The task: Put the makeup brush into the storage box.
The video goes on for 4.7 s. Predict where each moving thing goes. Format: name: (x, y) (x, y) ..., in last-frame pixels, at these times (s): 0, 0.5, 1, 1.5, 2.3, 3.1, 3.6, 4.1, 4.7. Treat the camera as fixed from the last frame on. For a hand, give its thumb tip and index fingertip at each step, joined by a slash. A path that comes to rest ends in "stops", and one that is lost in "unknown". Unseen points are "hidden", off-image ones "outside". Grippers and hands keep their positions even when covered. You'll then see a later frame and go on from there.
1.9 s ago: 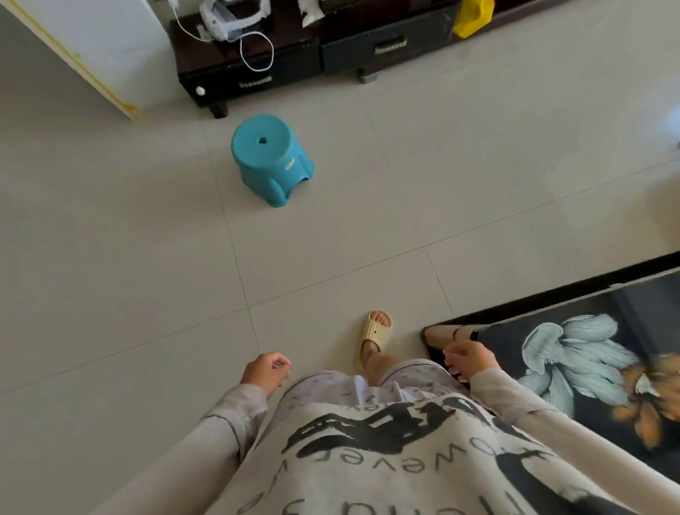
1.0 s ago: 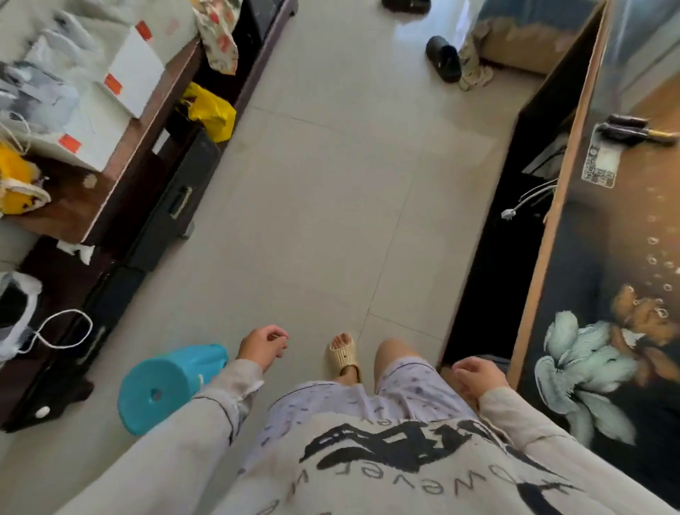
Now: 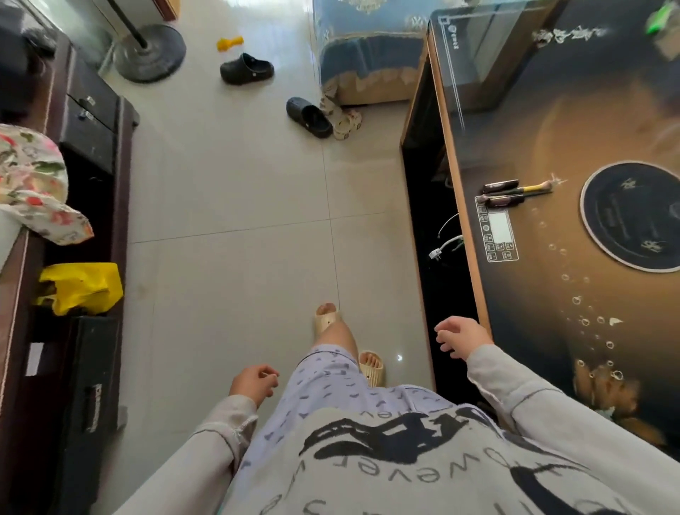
black lipstick tube: (499, 187) (499, 187) (499, 187) (499, 187) (508, 186) (422, 139) (470, 174) (458, 290) (444, 404)
black lipstick tube: (505, 201) (505, 201) (505, 201) (505, 201) (511, 207) (444, 253) (385, 299) (310, 357) (301, 503)
left hand: (271, 383)/(278, 380) (301, 200)/(309, 196) (351, 164)/(358, 163) (432, 162)/(429, 170) (503, 186)/(500, 182) (415, 142)/(420, 137) (463, 168)/(465, 173) (456, 286)/(459, 288) (442, 397)/(447, 402)
right hand: (444, 334)/(435, 332) (444, 300)/(437, 297) (448, 275)/(445, 264) (490, 248)/(488, 238) (507, 200)/(506, 210) (444, 243)/(448, 254) (380, 287)/(381, 296) (315, 351)/(312, 359) (307, 500)/(302, 513)

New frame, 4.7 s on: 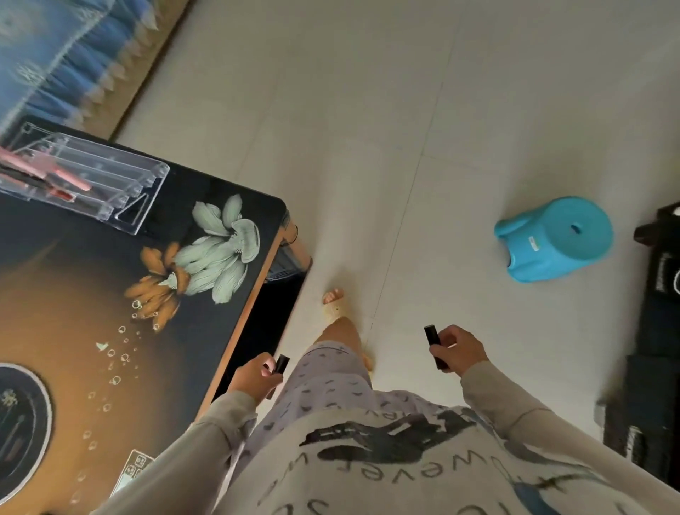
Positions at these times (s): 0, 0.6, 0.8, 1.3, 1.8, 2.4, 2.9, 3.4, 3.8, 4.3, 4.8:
black lipstick tube: (278, 371) (319, 199) (320, 166) (312, 150) (285, 132) (170, 96) (199, 108) (195, 94) (163, 120) (124, 129) (83, 161)
black lipstick tube: (436, 347) (462, 236) (459, 192) (396, 71) (330, 37) (242, 13) (127, 12) (97, 35) (73, 53) (38, 84) outside
left hand: (277, 375)/(274, 370) (318, 198)/(314, 199) (319, 167)/(317, 164) (314, 151)/(314, 146) (287, 133)/(285, 126) (170, 93)/(166, 94) (200, 104)/(195, 102) (194, 90)/(188, 86) (159, 111)/(161, 118) (120, 125)/(115, 122) (68, 149)/(73, 165)
right hand: (430, 349)/(436, 342) (459, 234)/(464, 237) (456, 190)/(459, 193) (395, 72)/(393, 73) (330, 39)/(328, 41) (242, 16)/(243, 17) (134, 17)/(128, 16) (106, 42)/(95, 36) (83, 58)/(70, 51) (50, 87)/(39, 85) (10, 132)/(8, 140)

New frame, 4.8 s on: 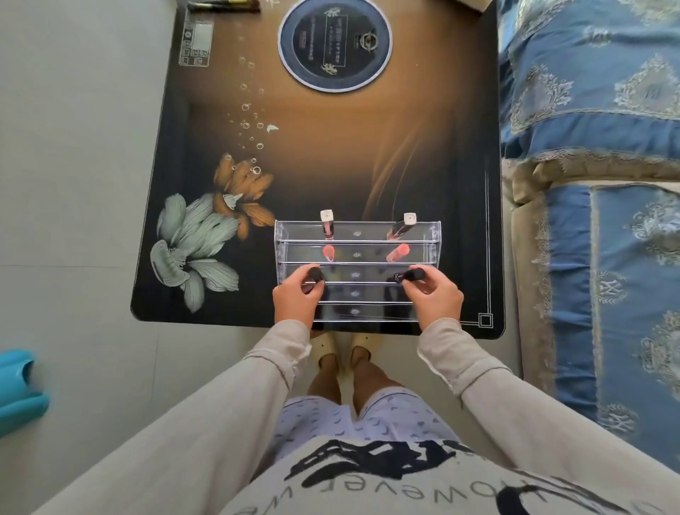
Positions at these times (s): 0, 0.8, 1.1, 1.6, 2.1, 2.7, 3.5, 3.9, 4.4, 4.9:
black lipstick tube: (312, 278) (327, 275) (328, 274) (330, 272) (330, 272) (330, 272) (330, 272) (330, 272) hidden hidden
black lipstick tube: (410, 276) (394, 273) (395, 274) (394, 275) (394, 275) (394, 275) hidden hidden hidden hidden
left hand: (321, 283)/(317, 269) (334, 280)/(330, 266) (335, 282)/(331, 268) (311, 298)/(310, 290) (244, 394)/(248, 393) (285, 471)/(289, 469) outside outside outside outside
right hand: (404, 283)/(405, 273) (387, 279)/(391, 267) (388, 280)/(393, 269) (410, 307)/(414, 291) (431, 405)/(427, 411) (403, 349)/(398, 357) (260, 400)/(265, 402) (214, 415)/(219, 415) (103, 378)/(110, 380) (30, 311)/(38, 314)

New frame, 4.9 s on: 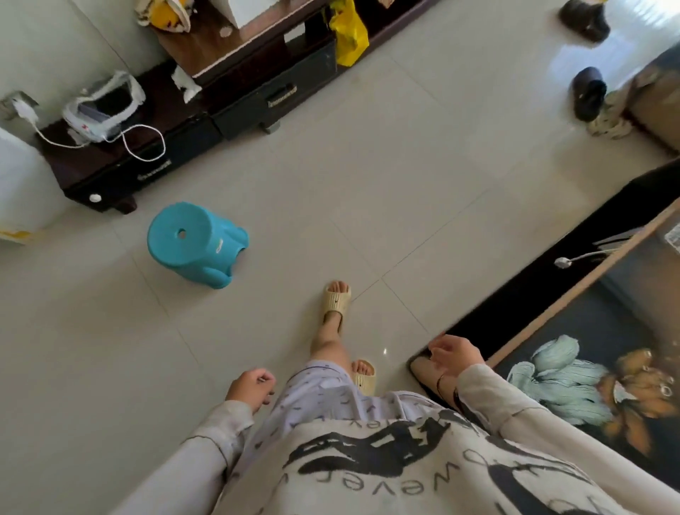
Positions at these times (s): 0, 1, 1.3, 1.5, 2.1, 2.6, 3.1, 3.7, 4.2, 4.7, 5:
thin dark makeup brush: hidden outside outside outside outside outside outside outside outside outside (657, 182)
left hand: (269, 383)/(276, 388) (393, 166)/(400, 167) (442, 130)/(453, 127) (473, 108)/(488, 106) (623, 46)/(638, 39) (654, 75)/(670, 71) outside outside outside outside outside
right hand: (437, 354)/(428, 352) (508, 250)/(499, 250) (565, 201)/(554, 202) (587, 189)/(575, 191) (622, 169)/(618, 164) (659, 187)/(675, 169) outside outside outside outside (649, 171)/(652, 172)

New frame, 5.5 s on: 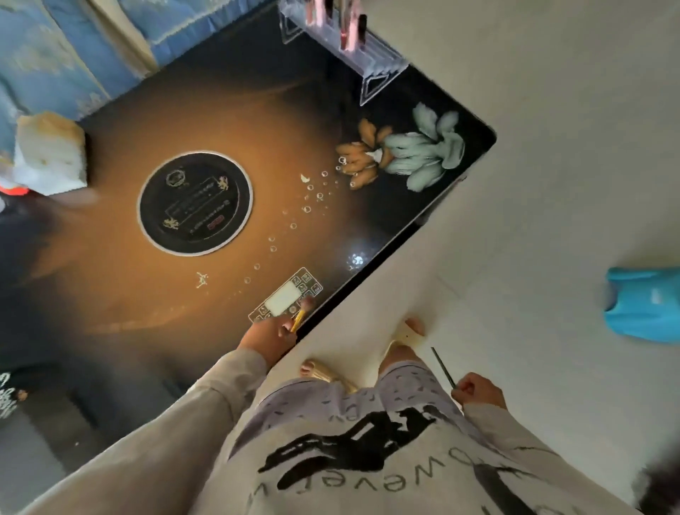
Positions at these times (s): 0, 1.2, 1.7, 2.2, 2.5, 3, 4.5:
yellow and dark makeup brush: (295, 325) (509, 172) (543, 105) (530, 96) (517, 76) outside (423, 21)
thin dark makeup brush: (449, 378) (623, 255) (649, 178) (644, 46) (600, 14) outside outside
left hand: (287, 333)/(290, 328) (508, 174)/(500, 178) (543, 104)/(536, 111) (537, 93)/(530, 104) (520, 82)/(529, 76) outside (429, 12)/(426, 21)
right hand: (456, 396)/(460, 394) (626, 266)/(622, 268) (657, 183)/(650, 190) (655, 52)/(652, 51) (610, 21)/(608, 16) outside outside

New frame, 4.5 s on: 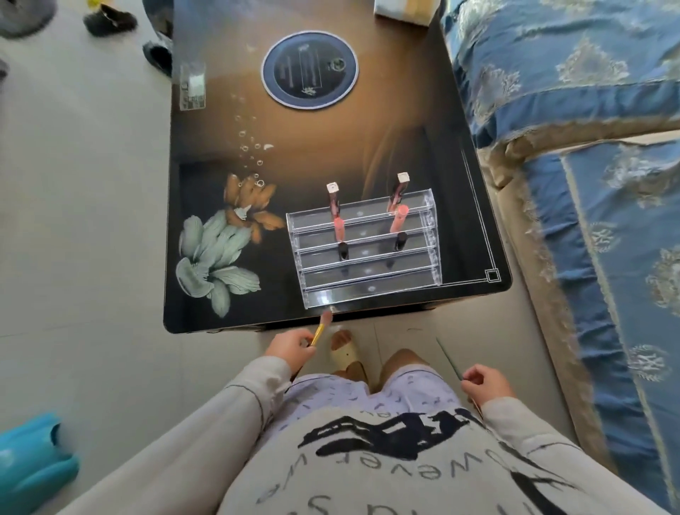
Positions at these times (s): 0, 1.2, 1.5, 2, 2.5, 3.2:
yellow and dark makeup brush: (314, 341) (372, 267) (371, 271) stops
thin dark makeup brush: (457, 371) (484, 335) (479, 330) (446, 307) (369, 284) (365, 288)
left hand: (312, 348)/(314, 346) (365, 265)/(368, 259) (368, 274)/(367, 265) (356, 292)/(355, 278) (318, 388)/(321, 387) (308, 378)/(314, 378)
right hand: (466, 389)/(463, 389) (496, 349)/(495, 346) (489, 341)/(487, 340) (460, 315)/(457, 314) (387, 284)/(378, 280) (386, 301)/(370, 281)

